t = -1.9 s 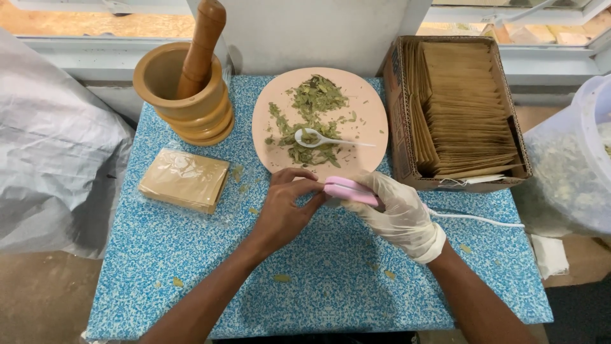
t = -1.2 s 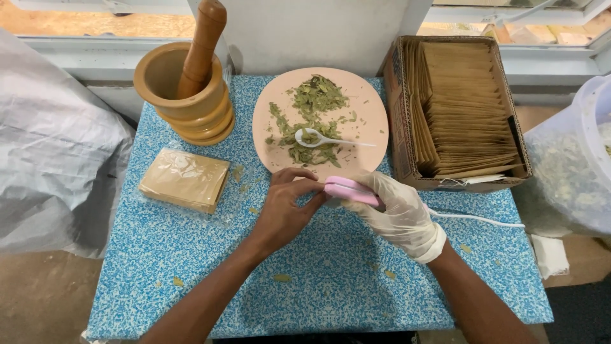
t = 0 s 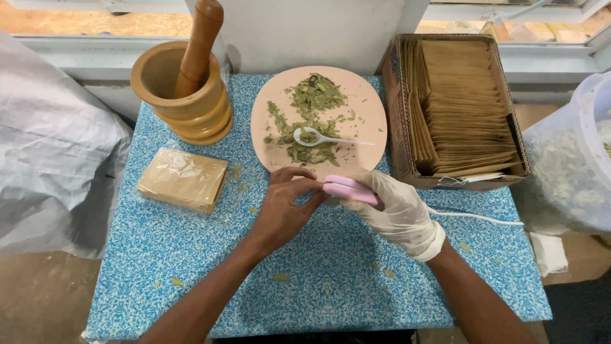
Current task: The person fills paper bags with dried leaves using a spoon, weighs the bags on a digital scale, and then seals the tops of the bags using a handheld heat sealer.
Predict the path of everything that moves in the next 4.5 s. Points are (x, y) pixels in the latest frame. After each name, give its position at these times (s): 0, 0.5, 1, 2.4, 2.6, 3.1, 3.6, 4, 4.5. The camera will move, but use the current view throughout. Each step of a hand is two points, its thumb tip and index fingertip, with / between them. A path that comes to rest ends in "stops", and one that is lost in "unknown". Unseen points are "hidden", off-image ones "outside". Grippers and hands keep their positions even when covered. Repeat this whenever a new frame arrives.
pink handheld heat sealer: (358, 192) (357, 192) (358, 192) (465, 232) (472, 234) (468, 229) (479, 234) stops
white tea bag of dried leaves: (327, 201) (327, 201) (327, 200) (327, 179) (327, 179) (327, 178) (323, 175) (324, 178) (323, 188)
left hand: (324, 194)/(323, 190) (323, 193)/(323, 190) (323, 194)/(322, 190) (315, 182)/(313, 175) (316, 184)/(313, 175) (315, 184)/(312, 174) (310, 176)/(310, 177) (327, 192)/(304, 157) (327, 201)/(320, 192)
right hand: (328, 201)/(337, 174) (333, 202)/(342, 176) (330, 202)/(339, 176) (441, 245)/(448, 196) (452, 244)/(455, 198) (443, 241)/(464, 194) (333, 198)/(354, 150) (325, 172)/(335, 170) (321, 184)/(325, 180)

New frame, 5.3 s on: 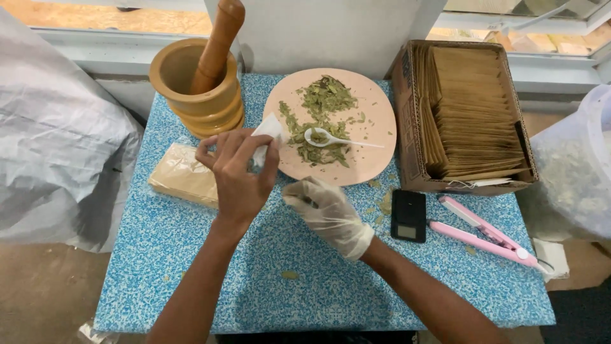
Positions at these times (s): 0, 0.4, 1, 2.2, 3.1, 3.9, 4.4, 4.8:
white tea bag of dried leaves: (267, 137) (248, 131) (239, 126) (311, 161) (320, 172) (314, 174) (308, 166) (305, 164)
brown paper pouch: hidden hidden hidden (339, 146) (323, 155) (311, 143) (312, 152) (295, 151)
left hand: (277, 140)/(273, 144) (259, 134)/(257, 137) (247, 130)/(243, 132) (326, 174)/(318, 172) (331, 185)/(329, 184) (331, 178)/(324, 180) (320, 172)/(316, 182) (317, 179)/(316, 180)
right hand: (283, 198)/(282, 192) (226, 181)/(234, 176) (245, 177)/(255, 176) (326, 184)/(334, 168) (331, 175)/(334, 171) (336, 175)/(347, 169) (335, 180)/(339, 184) (333, 190)/(323, 173)

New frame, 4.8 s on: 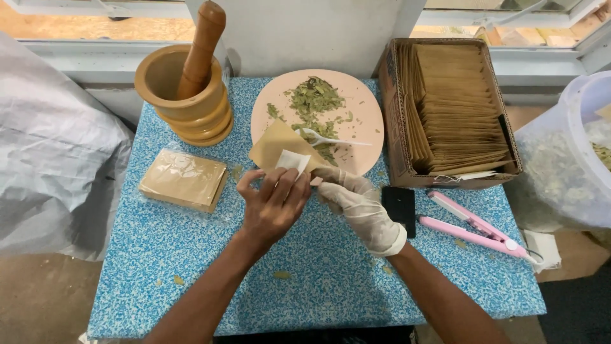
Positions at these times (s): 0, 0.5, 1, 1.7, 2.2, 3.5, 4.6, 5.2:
white tea bag of dried leaves: (292, 163) (285, 161) (253, 126) (302, 136) (309, 142) (275, 143) stops
brown paper pouch: (283, 151) (272, 139) (300, 159) (314, 178) (315, 179) (326, 152) (318, 164) (326, 157)
left hand: (305, 178)/(304, 179) (303, 177)/(303, 181) (311, 175)/(274, 136) (323, 191)/(317, 152) (330, 189)/(322, 170) (282, 150)/(282, 153) stops
right hand: (322, 188)/(312, 172) (314, 191)/(307, 162) (313, 166)/(321, 146) (313, 179)/(318, 169) (301, 193)/(305, 178) (335, 154)/(340, 156) (330, 177)/(334, 175) (337, 155)/(340, 159)

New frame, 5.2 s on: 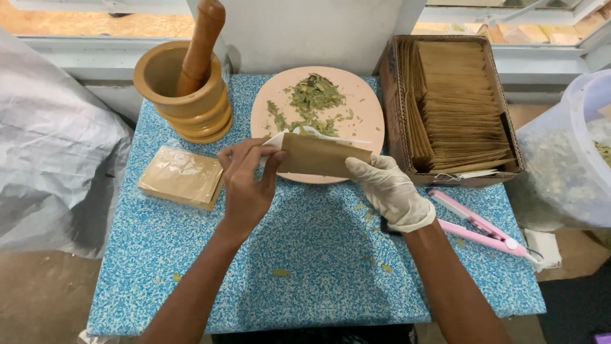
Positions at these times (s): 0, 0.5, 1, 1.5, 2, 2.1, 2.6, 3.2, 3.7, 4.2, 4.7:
white tea bag of dried leaves: (273, 142) (287, 120) (333, 165) (329, 163) (329, 158) (327, 157) (322, 156) (330, 166) (357, 142) (336, 162) (336, 164)
brown paper pouch: (325, 157) (306, 186) (296, 194) (289, 193) (289, 191) (289, 190) (292, 189) (296, 192) (288, 177) stops
left hand: (283, 150)/(279, 154) (322, 201)/(301, 139) (335, 220)/(333, 172) (327, 209)/(326, 172) (333, 205)/(327, 166) (332, 204)/(327, 165) (330, 201)/(323, 164) (328, 211)/(327, 176) (323, 182)/(300, 146) (325, 179)/(296, 143) (323, 184)/(297, 145)
right hand: (336, 155)/(339, 159) (341, 175)/(324, 179) (337, 184)/(303, 179) (352, 186)/(315, 182) (329, 181)/(313, 172) (327, 182)/(312, 173) (329, 179)/(313, 171) (327, 170)/(340, 130) (347, 151)/(361, 149) (328, 173)/(339, 165) (322, 172)/(331, 167)

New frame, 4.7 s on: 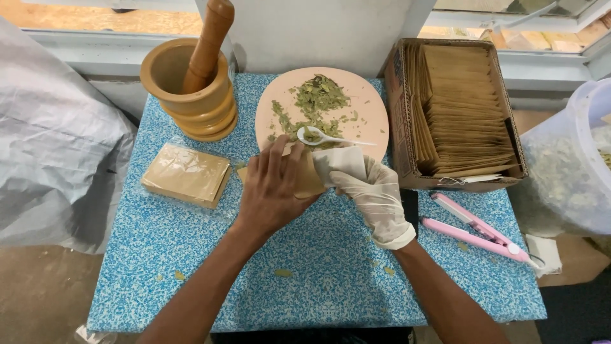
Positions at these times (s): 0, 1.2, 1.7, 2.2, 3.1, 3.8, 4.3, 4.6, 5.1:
white tea bag of dried leaves: (339, 164) (343, 196) (345, 213) (342, 217) hidden hidden hidden hidden hidden
brown paper pouch: (291, 176) (308, 199) (314, 206) (315, 211) (322, 215) (321, 211) (306, 188) (305, 174) (320, 200)
left hand: (326, 184)/(301, 145) (331, 221)/(333, 178) (334, 231)/(338, 187) (336, 238)/(341, 190) (341, 243)/(346, 194) (348, 237)/(347, 190) (338, 214)/(315, 154) (335, 208)/(300, 139) (313, 167)/(305, 177)
right hand: (325, 172)/(334, 168) (342, 253)/(317, 207) (352, 241)/(335, 210) (352, 235)/(331, 210) (353, 218)/(321, 200) (355, 212)/(318, 196) (349, 188)/(345, 159) (300, 173)/(306, 157) (318, 164)/(323, 158)

